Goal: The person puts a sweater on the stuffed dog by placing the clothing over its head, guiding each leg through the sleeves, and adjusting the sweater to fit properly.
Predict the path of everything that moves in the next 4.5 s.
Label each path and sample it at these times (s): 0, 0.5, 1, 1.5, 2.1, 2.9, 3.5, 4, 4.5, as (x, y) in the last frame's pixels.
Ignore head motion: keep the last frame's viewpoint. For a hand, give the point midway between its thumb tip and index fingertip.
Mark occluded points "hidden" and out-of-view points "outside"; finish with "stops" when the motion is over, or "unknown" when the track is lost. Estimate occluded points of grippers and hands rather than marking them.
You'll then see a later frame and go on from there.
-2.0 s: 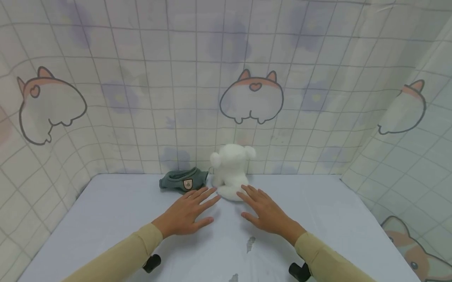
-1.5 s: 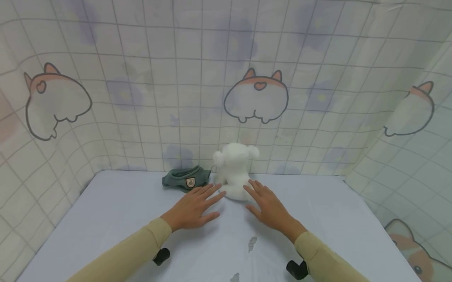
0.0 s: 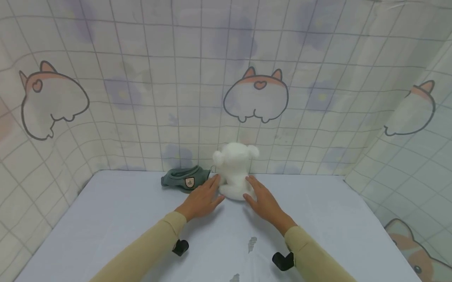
white stuffed dog: (235, 170) (235, 170) (235, 170) (235, 170) (234, 171) (235, 173) (238, 178) stops
left hand: (222, 184) (224, 180) (225, 176) (227, 173) (224, 176) (226, 186) (232, 199) (226, 185) (226, 184)

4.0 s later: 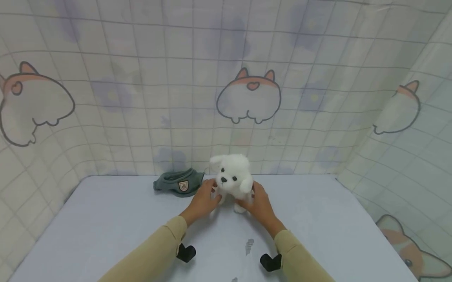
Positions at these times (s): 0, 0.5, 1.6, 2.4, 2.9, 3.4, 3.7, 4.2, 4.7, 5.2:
white stuffed dog: (234, 180) (232, 180) (225, 176) stops
left hand: (221, 187) (221, 186) (215, 181) (213, 184) (211, 189) (209, 194) (203, 196) (190, 196) (179, 191) (172, 183)
right hand: (241, 188) (238, 189) (234, 183) (236, 187) (236, 194) (227, 198) (216, 200) (201, 199) (194, 194) (190, 188)

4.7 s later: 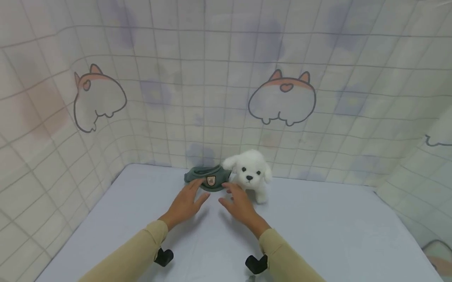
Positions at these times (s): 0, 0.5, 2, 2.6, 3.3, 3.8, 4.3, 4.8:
small green sweater with badge: (207, 178) (207, 178) (204, 182) (196, 194) (199, 199) (200, 204) (206, 206) (215, 207)
left hand: (208, 184) (202, 176) (193, 176) (190, 189) (188, 190) (192, 188) (199, 187) (210, 190)
right hand: (221, 189) (217, 183) (212, 172) (206, 177) (208, 187) (211, 193) (217, 194) (228, 199)

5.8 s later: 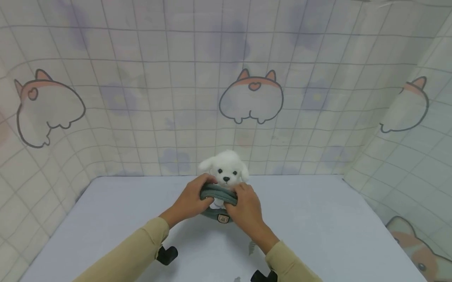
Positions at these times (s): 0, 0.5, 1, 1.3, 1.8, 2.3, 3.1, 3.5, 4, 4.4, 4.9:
small green sweater with badge: (218, 201) (223, 191) (225, 185) (226, 183) (226, 181) (225, 180) (226, 181) stops
left hand: (215, 188) (216, 180) (217, 173) (217, 167) (219, 163) (218, 161) (216, 159) (214, 167) (224, 161) (225, 166) (223, 167)
right hand: (228, 196) (235, 185) (234, 180) (235, 175) (234, 165) (235, 160) (237, 163) (240, 171) (237, 165) (236, 161) (228, 165)

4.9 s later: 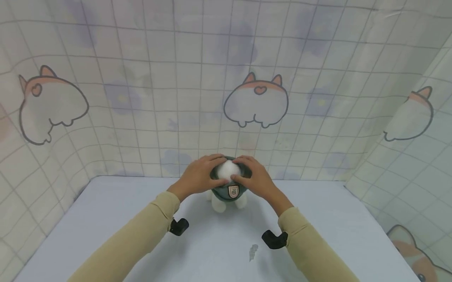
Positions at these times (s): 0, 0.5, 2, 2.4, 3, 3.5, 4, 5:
white stuffed dog: (229, 180) (227, 183) (226, 181) (229, 180) (226, 178) (227, 178) (228, 169) (229, 179)
left hand: (226, 170) (224, 176) (217, 175) (220, 180) (212, 171) (216, 171) (213, 168) (221, 183)
right hand: (231, 168) (232, 174) (236, 175) (238, 175) (240, 178) (238, 175) (242, 174) (239, 184)

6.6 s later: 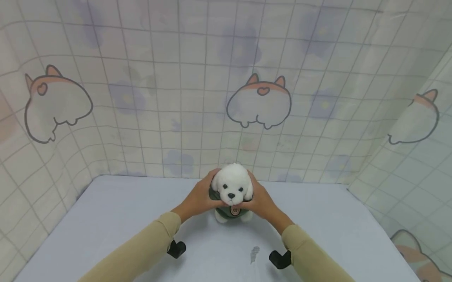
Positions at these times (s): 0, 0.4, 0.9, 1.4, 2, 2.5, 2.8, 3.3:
white stuffed dog: (232, 192) (232, 193) (232, 193) (230, 195) (239, 193) (244, 192) (245, 191) (245, 195)
small green sweater with badge: (230, 209) (231, 211) (229, 210) (231, 209) (236, 205) (237, 201) (237, 199) (234, 198)
left hand: (224, 185) (224, 189) (223, 194) (223, 200) (225, 198) (225, 189) (225, 185) (224, 181)
right hand: (236, 186) (236, 193) (240, 185) (225, 176) (241, 175) (254, 173) (260, 173) (264, 183)

